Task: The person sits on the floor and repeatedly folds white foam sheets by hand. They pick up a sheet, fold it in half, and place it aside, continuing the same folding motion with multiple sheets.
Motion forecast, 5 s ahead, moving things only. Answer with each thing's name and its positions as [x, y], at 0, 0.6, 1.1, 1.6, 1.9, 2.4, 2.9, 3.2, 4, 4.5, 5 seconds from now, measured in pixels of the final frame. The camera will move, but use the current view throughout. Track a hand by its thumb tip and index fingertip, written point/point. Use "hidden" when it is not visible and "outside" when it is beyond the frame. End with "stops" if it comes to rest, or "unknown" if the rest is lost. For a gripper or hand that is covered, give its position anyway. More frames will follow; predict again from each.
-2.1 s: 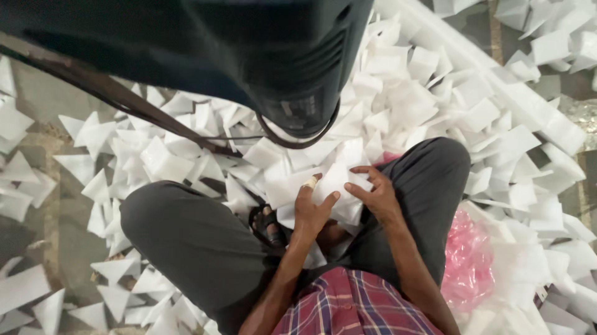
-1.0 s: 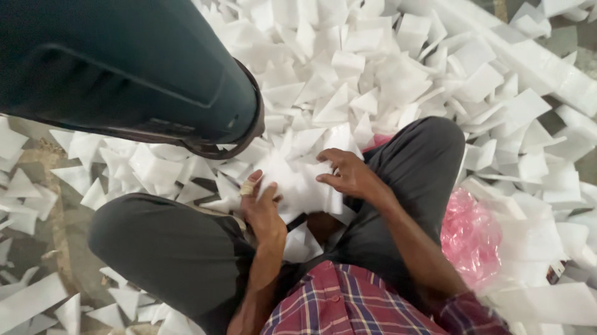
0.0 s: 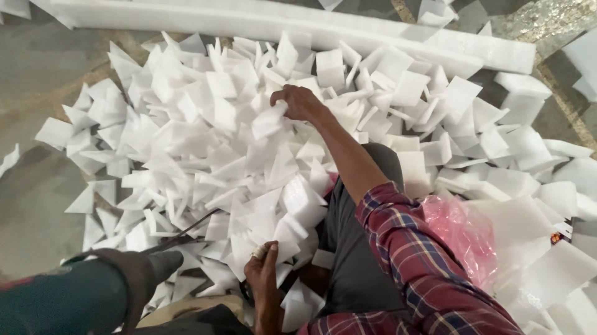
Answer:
folded white foam sheet: hidden hidden hidden hidden [414, 143] [442, 114] [283, 243] [273, 265] [250, 255] [254, 258] [260, 266]
triangular white foam piece: hidden hidden hidden hidden hidden [241, 334] [232, 277] [231, 275] [233, 268] [225, 277] [230, 288]
small white foam piece: [270, 121] [268, 203] hidden hidden hidden hidden hidden hidden hidden hidden hidden
left hand: [273, 245]/[275, 242] [277, 250]/[279, 245] [260, 303]/[260, 296] unknown
right hand: [285, 114]/[274, 102] [282, 207]/[267, 188] [385, 127]/[393, 108] [405, 158]/[421, 136] [409, 155]/[421, 134] [428, 115]/[443, 95] [278, 230]/[275, 219] [267, 251]/[261, 248] [274, 247]/[263, 242] [264, 263]/[262, 231] [271, 269]/[260, 235]

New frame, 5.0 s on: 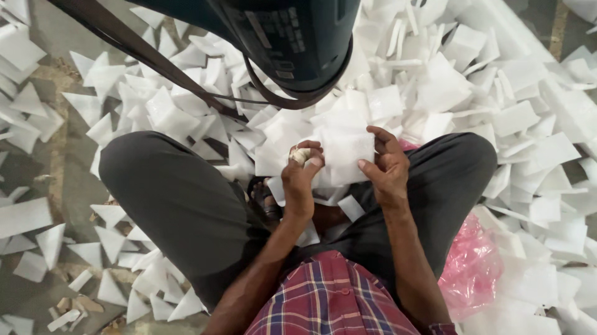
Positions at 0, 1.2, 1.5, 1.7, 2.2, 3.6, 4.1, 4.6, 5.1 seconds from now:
folded white foam sheet: [349, 155] [368, 174] [365, 174] [365, 173] [359, 173] [349, 124] [358, 160] [368, 174] [360, 183]
triangular white foam piece: [318, 154] [336, 167] [334, 168] [337, 166] [331, 168] hidden hidden [342, 168] [329, 167]
left hand: [318, 161]/[317, 149] [346, 176]/[340, 146] [340, 178]/[334, 140] [339, 186]/[335, 139] [331, 186]/[323, 145] [292, 123]/[321, 97] [312, 172]/[324, 135] [293, 184]/[335, 137] [321, 164]/[319, 137]
right hand: [361, 164]/[370, 129] [375, 178]/[394, 146] [370, 175]/[391, 144] [371, 173]/[391, 144] [356, 176]/[373, 141] [344, 107]/[356, 78] [351, 163]/[367, 131] [374, 175]/[381, 143] [365, 202]/[374, 177]

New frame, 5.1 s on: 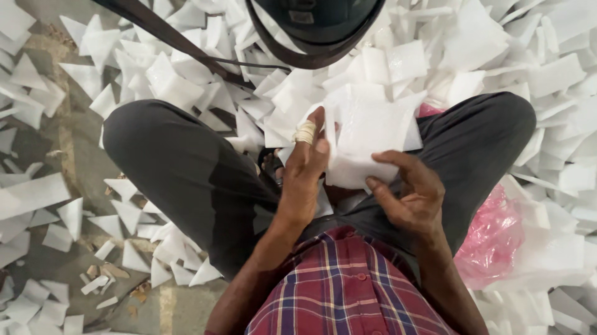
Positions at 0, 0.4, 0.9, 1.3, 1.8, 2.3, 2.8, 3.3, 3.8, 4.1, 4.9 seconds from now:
folded white foam sheet: [366, 160] [367, 154] [371, 161] [371, 164] [379, 163] [378, 168] [378, 169] [371, 137] [362, 84] [368, 146] [382, 163]
triangular white foam piece: [330, 144] [334, 146] [340, 153] [339, 156] [346, 151] [346, 157] [347, 158] [334, 137] hidden hidden [355, 145]
left hand: [322, 141]/[319, 111] [343, 171]/[329, 119] [343, 166]/[335, 127] [341, 165]/[336, 128] [357, 188]/[339, 129] [353, 189]/[350, 158] [352, 189]/[345, 148] [278, 173]/[322, 109] [304, 102]/[326, 82] [342, 158]/[330, 112] [342, 182]/[341, 151]
right hand: [371, 180]/[381, 153] [378, 171]/[394, 125] [374, 165]/[385, 131] [371, 167]/[384, 132] [375, 164]/[392, 134] [370, 167]/[383, 137] [369, 164]/[376, 142] [361, 133]/[365, 108] [349, 73]/[355, 42] [352, 141]/[359, 120] [393, 155]/[401, 134]

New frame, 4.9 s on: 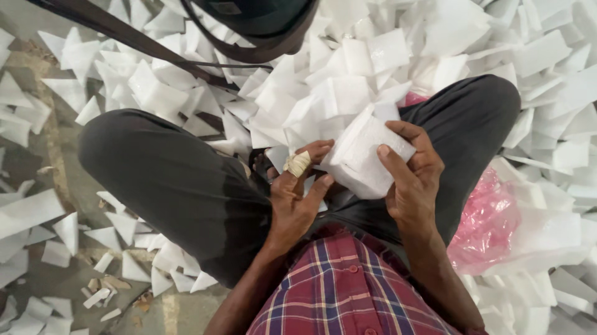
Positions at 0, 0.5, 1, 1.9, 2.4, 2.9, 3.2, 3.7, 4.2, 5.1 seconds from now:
folded white foam sheet: [371, 156] [358, 165] [357, 155] [341, 159] [353, 173] [352, 148] [349, 65] [356, 129] [344, 91] [334, 169]
triangular white foam piece: [343, 140] [341, 141] [341, 127] [321, 136] [345, 142] [321, 161] [311, 87] [323, 142] [309, 107] [304, 173]
left hand: [332, 178]/[330, 147] [331, 167]/[326, 147] [329, 150]/[325, 133] [316, 151]/[312, 141] [330, 165]/[328, 152] [314, 148]/[315, 130] [299, 74]/[301, 56] [324, 132]/[315, 109] [321, 144]/[308, 114] [310, 185]/[307, 149]
right hand: [382, 148]/[389, 126] [357, 158]/[368, 134] [361, 142]/[362, 120] [351, 140]/[342, 125] [372, 162]/[359, 142] [355, 171]/[365, 110] [341, 100]/[362, 16] [357, 152]/[372, 86] [366, 138]/[345, 119] [380, 182]/[370, 170]

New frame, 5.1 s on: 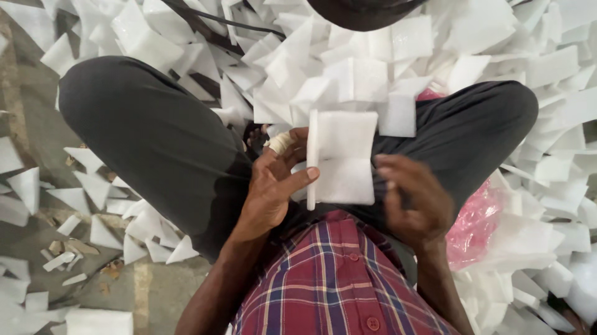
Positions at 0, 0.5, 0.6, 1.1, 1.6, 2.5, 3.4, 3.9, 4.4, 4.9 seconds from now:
folded white foam sheet: [345, 158] [365, 141] [371, 120] [364, 145] [363, 167] hidden hidden hidden hidden hidden
triangular white foam piece: [312, 158] [328, 138] [331, 114] [329, 140] [337, 157] hidden hidden hidden hidden hidden
white foam corner piece: hidden hidden hidden hidden hidden hidden [359, 116] [351, 136] [363, 114] [365, 97]
bent white foam square: hidden hidden hidden hidden hidden hidden hidden [402, 117] [393, 108] [419, 87]
left hand: [319, 172]/[317, 132] [328, 137]/[327, 98] [329, 116]/[328, 72] [333, 142]/[338, 93] [337, 160]/[336, 130] [316, 124]/[298, 100] [344, 131]/[337, 106] [337, 131]/[351, 120] [341, 129]/[355, 115] [342, 123]/[351, 103]
right hand: [388, 177]/[382, 163] [386, 110]/[391, 77] [395, 84]/[399, 48] [392, 113]/[399, 93] [387, 154]/[389, 127] [366, 103]/[375, 59] [385, 113]/[377, 96] [425, 111]/[429, 93] [396, 118]/[407, 83] [423, 92]/[439, 66]

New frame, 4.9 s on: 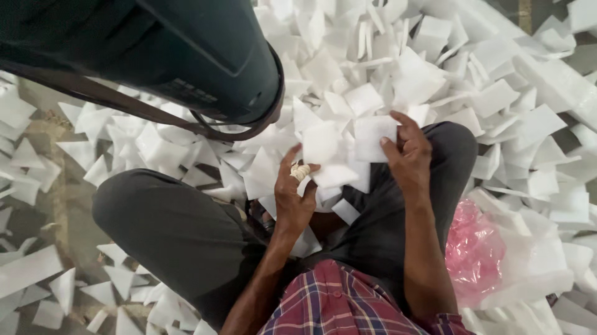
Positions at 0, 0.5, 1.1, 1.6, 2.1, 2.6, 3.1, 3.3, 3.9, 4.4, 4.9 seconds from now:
white foam corner piece: [326, 158] [330, 185] [333, 185] [318, 174] [295, 140] [291, 147] [331, 172] [328, 188] [292, 188] [289, 201] [272, 155]
left hand: [314, 182]/[316, 165] [306, 191]/[315, 179] [308, 199]/[314, 174] [280, 181]/[299, 163] [241, 147]/[271, 135] [245, 151]/[271, 140] [277, 182]/[299, 167] [301, 198]/[286, 164] [296, 205]/[278, 187] [291, 205]/[261, 169] [273, 159]/[241, 127]
right hand: [380, 142]/[387, 119] [361, 154]/[355, 151] [346, 178]/[355, 180] [345, 165]/[341, 161] [328, 123]/[322, 127] [317, 135]/[310, 133] [347, 173]/[337, 166] [347, 186]/[338, 188] [318, 212]/[328, 167] [314, 210]/[316, 166] [302, 163]/[308, 113]

